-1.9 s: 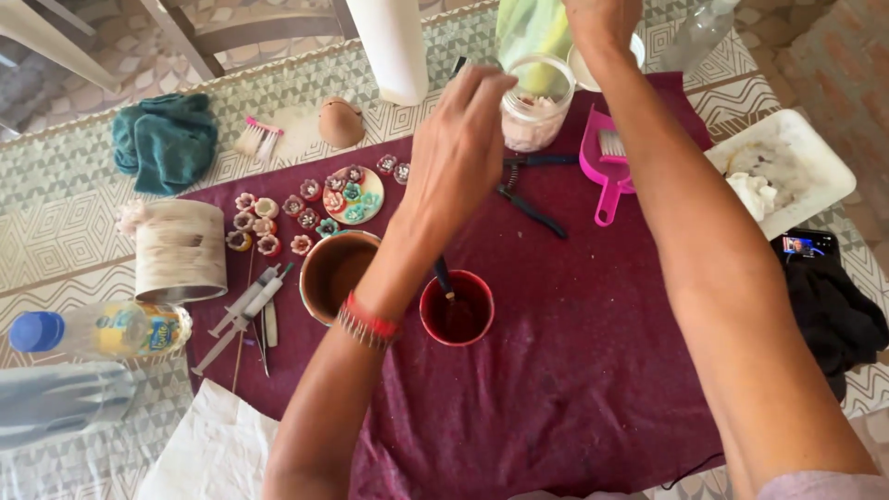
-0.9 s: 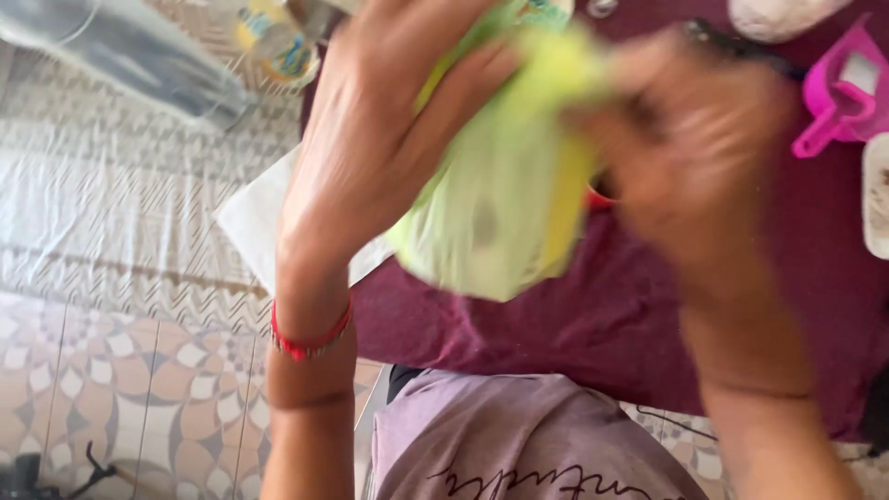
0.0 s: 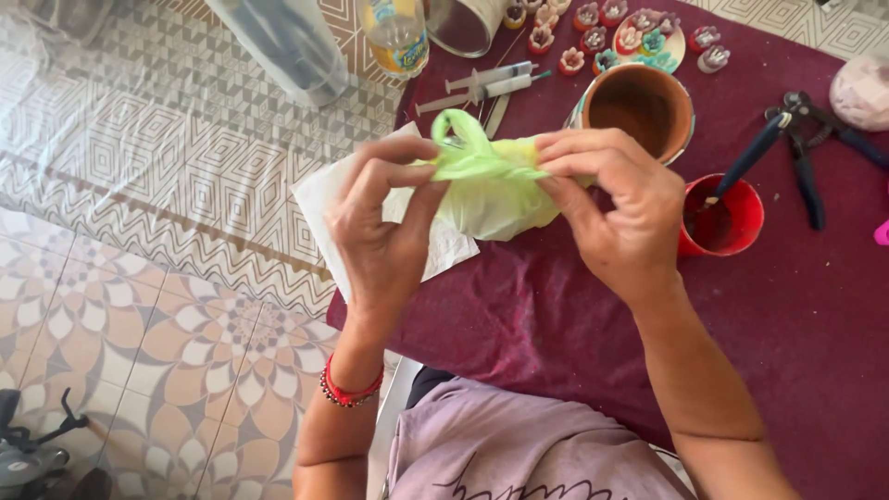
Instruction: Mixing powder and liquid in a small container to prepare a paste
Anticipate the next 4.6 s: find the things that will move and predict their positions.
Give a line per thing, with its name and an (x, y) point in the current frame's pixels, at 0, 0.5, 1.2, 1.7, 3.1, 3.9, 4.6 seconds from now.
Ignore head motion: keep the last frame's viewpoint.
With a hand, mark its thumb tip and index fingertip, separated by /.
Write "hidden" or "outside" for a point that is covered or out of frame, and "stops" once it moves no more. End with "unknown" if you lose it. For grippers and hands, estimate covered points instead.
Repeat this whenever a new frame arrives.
green plastic bag: (493, 187) (500, 203) (454, 182) (476, 202) (458, 189) (442, 204) (357, 199)
yellow powder packet: (511, 156) (510, 195) (463, 184) (503, 181) (475, 208) (395, 213) (246, 218)
white paper napkin: (368, 215) (368, 215) (368, 215) (368, 215) (368, 215) (368, 215) (476, 226)
left hand: (445, 169)/(434, 181) (467, 217)/(464, 171) (303, 232)/(319, 161) (377, 253)/(370, 232) (373, 217)/(324, 164) (364, 192)/(359, 190) (234, 225)/(247, 227)
right hand: (541, 165)/(550, 169) (565, 147)/(561, 147) (615, 236)/(611, 199) (618, 126)/(597, 146) (527, 251)/(549, 187) (476, 254)/(496, 146) (532, 232)/(543, 236)

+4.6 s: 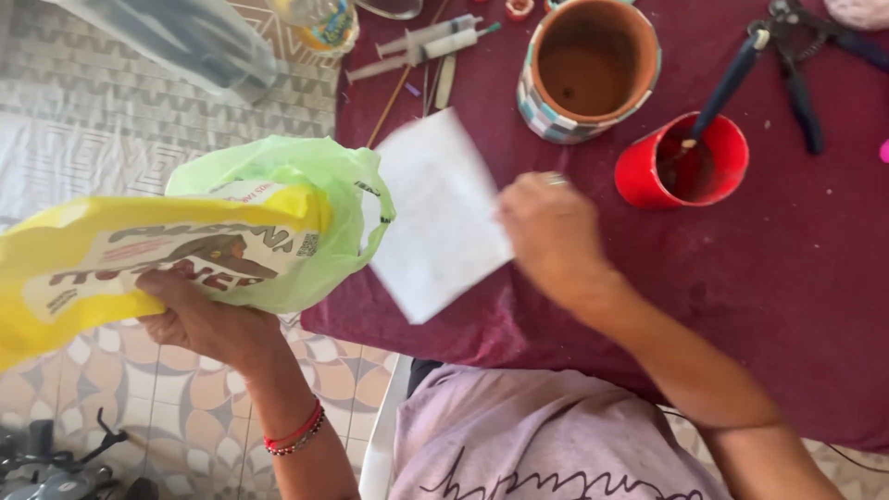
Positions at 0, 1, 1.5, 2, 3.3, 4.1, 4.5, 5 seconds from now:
green plastic bag: (292, 215) (421, 198) (410, 200) (418, 198) (357, 351) (393, 355) (404, 353) (417, 351)
yellow powder packet: (167, 261) (345, 193) (363, 204) (361, 206) (402, 239) (446, 215) (467, 206) (485, 194)
white paper napkin: (438, 215) (496, 254) stops
red plastic cup: (683, 161) (515, 195) (528, 195) stops
metal spoon with dark blue handle: (704, 122) (704, 122) (514, 145) (724, 151) (650, 201) stops
left hand: (151, 272)/(173, 269) (310, 225)/(332, 227) (393, 250)/(360, 239) (396, 252)/(362, 274) (336, 313)/(296, 231) (400, 299)/(426, 140) (469, 276)/(484, 124) (501, 268)/(511, 115)
right hand: (498, 214)/(511, 216) (470, 231)/(560, 138) (490, 135)/(495, 90) (830, 159)/(839, 153) (394, 348)/(384, 276) (412, 308)/(357, 286) (417, 289)/(356, 283) (418, 279)/(371, 272)

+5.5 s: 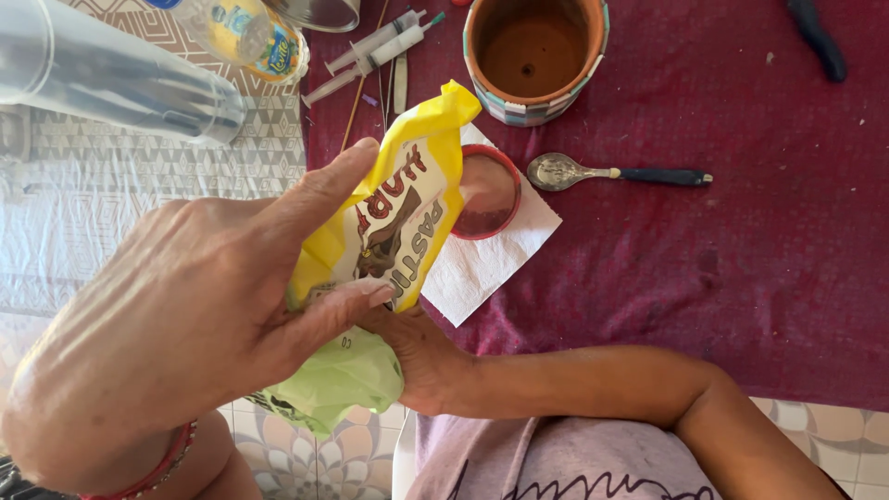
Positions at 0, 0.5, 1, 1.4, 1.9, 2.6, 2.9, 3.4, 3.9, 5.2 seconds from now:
green plastic bag: (338, 379) (339, 381) (340, 380) (342, 368) (369, 324) (301, 213) (284, 213) (274, 224) (223, 219) (250, 178)
yellow powder packet: (396, 211) (395, 214) (397, 217) (380, 245) (377, 260) (294, 274) (274, 267) (273, 267) (174, 241) (190, 173)
checkered mosaic terracotta pot: (533, 53) (533, 53) (533, 53) (533, 53) (533, 53) (533, 53) (533, 53) (533, 53) (533, 53) (550, 25)
left hand: (379, 291)/(378, 136) (379, 299)/(378, 148) (380, 305)/(374, 158) (331, 333)/(305, 232) (336, 307)/(304, 273) (275, 283)/(253, 242) (247, 263)/(240, 245) (204, 284)/(216, 247) (136, 226)/(92, 248) (211, 260)/(168, 212)
right hand: (344, 310)/(329, 294) (345, 318)/(332, 298) (345, 324)/(336, 299) (346, 315)/(343, 284) (350, 307)/(362, 260) (331, 277)/(325, 226) (358, 289)/(325, 222) (391, 265)/(361, 227) (347, 285)/(339, 281) (532, 104)/(535, 92)

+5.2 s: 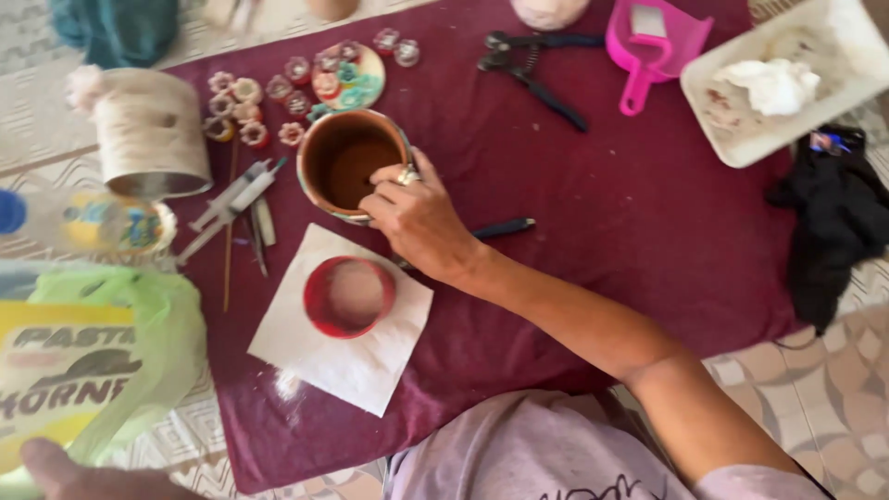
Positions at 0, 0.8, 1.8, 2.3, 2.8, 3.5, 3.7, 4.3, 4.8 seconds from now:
green plastic bag: (139, 354) (96, 395) stops
yellow powder packet: (62, 378) outside stops
checkered mosaic terracotta pot: (356, 164) (437, 57) (337, 152) stops
clear plastic bottle with yellow label: (94, 222) (94, 222) (77, 217) (197, 296) (217, 424) (242, 408) (240, 396) (240, 364) (232, 356)
blue bottle cap: (8, 211) (8, 211) outside (226, 291) (180, 469) (203, 431) (201, 404) (276, 288) (281, 282)
left hand: (99, 458)/(42, 427) (21, 489)/outside (130, 206)/outside (211, 288)/(131, 312) (231, 421)/(188, 433) (292, 403)/(224, 393) (284, 405)/(227, 376) (235, 382)/(242, 337) (221, 364)/(251, 326)
right hand: (370, 218)/(368, 209) (439, 114)/(445, 97) (338, 165)/(333, 146) (201, 408)/(188, 283) (193, 478)/(196, 426) (256, 475)/(200, 446) (243, 410)/(206, 407) (289, 312)/(265, 297) (290, 304)/(270, 291)

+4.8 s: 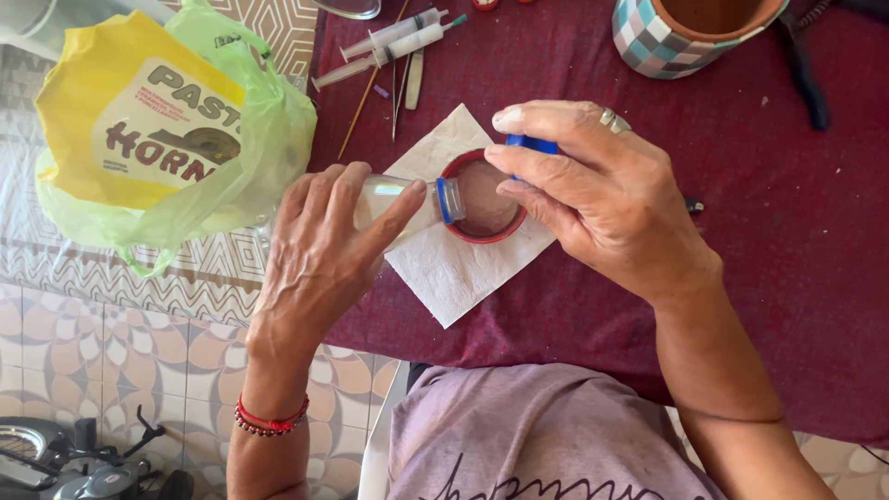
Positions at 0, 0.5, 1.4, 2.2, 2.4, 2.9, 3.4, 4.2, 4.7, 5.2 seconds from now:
metal spoon with dark blue handle: (692, 207) (692, 207) (692, 207) (692, 207) (692, 207) (692, 207) (692, 207) (622, 196) (657, 183) (515, 194)
clear plastic bottle with yellow label: (375, 206) (376, 202) (380, 199) (376, 207) (375, 218) (363, 233) (334, 230) (245, 58) (228, 71) (228, 71)
blue bottle cap: (531, 146) (534, 142) (531, 144) (524, 161) (498, 176) (414, 220) (390, 209) (195, 17) (195, 7) hidden
left hand: (367, 208)/(419, 183) (355, 210)/(427, 179) (357, 205)/(430, 173) (370, 232)/(417, 180) (395, 242)/(406, 183) (403, 245)/(403, 182) (420, 224)/(363, 170) (311, 51)/(197, 41) (372, 175)/(293, 139) (510, 241)/(418, 153)
right hand: (498, 178)/(493, 152) (498, 176)/(491, 152) (493, 182)/(488, 152) (494, 192)/(494, 124) (491, 198)/(478, 138) (455, 236)/(427, 188) (395, 288)/(420, 149) (645, 224)/(645, 180) (678, 185)/(698, 166) (556, 215)/(576, 194)

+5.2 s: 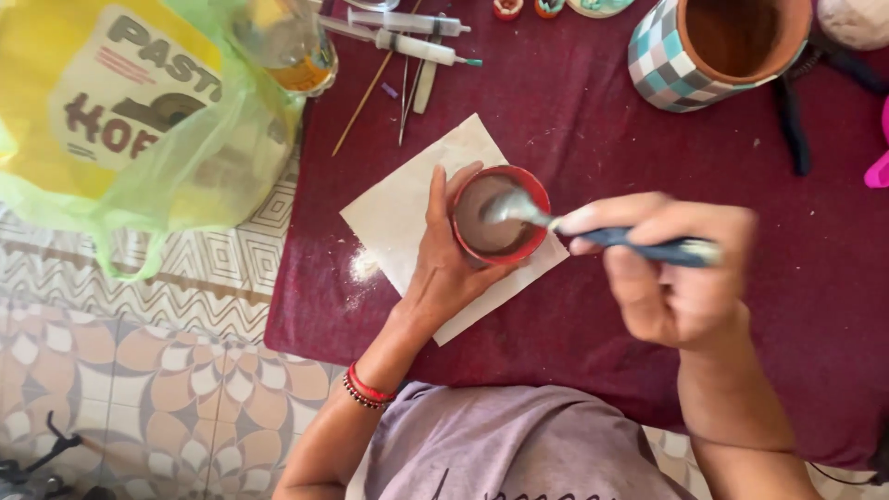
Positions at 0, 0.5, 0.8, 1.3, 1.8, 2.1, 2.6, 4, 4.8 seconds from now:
red plastic cup: (500, 214) (500, 215) (501, 214) (500, 217) (501, 216) (501, 216) (502, 214) (513, 228) (508, 222)
metal spoon with dark blue handle: (590, 231) (524, 232) (517, 245) (527, 220) (511, 232) (527, 213) (517, 246) (557, 227) (525, 260)
left hand: (527, 263)/(440, 164) (523, 257)/(445, 163) (524, 259)/(448, 165) (522, 257)/(451, 166) (524, 257)/(452, 167) (521, 256)/(461, 169) (522, 260)/(463, 171) (531, 265)/(489, 189) (527, 265)/(480, 181)
right hand: (621, 253)/(646, 234) (519, 242)/(533, 224) (515, 259)/(525, 231) (526, 233)/(542, 217) (513, 247)/(525, 220) (528, 228)/(543, 207) (508, 260)/(517, 229) (549, 242)/(560, 221) (519, 270)/(526, 247)

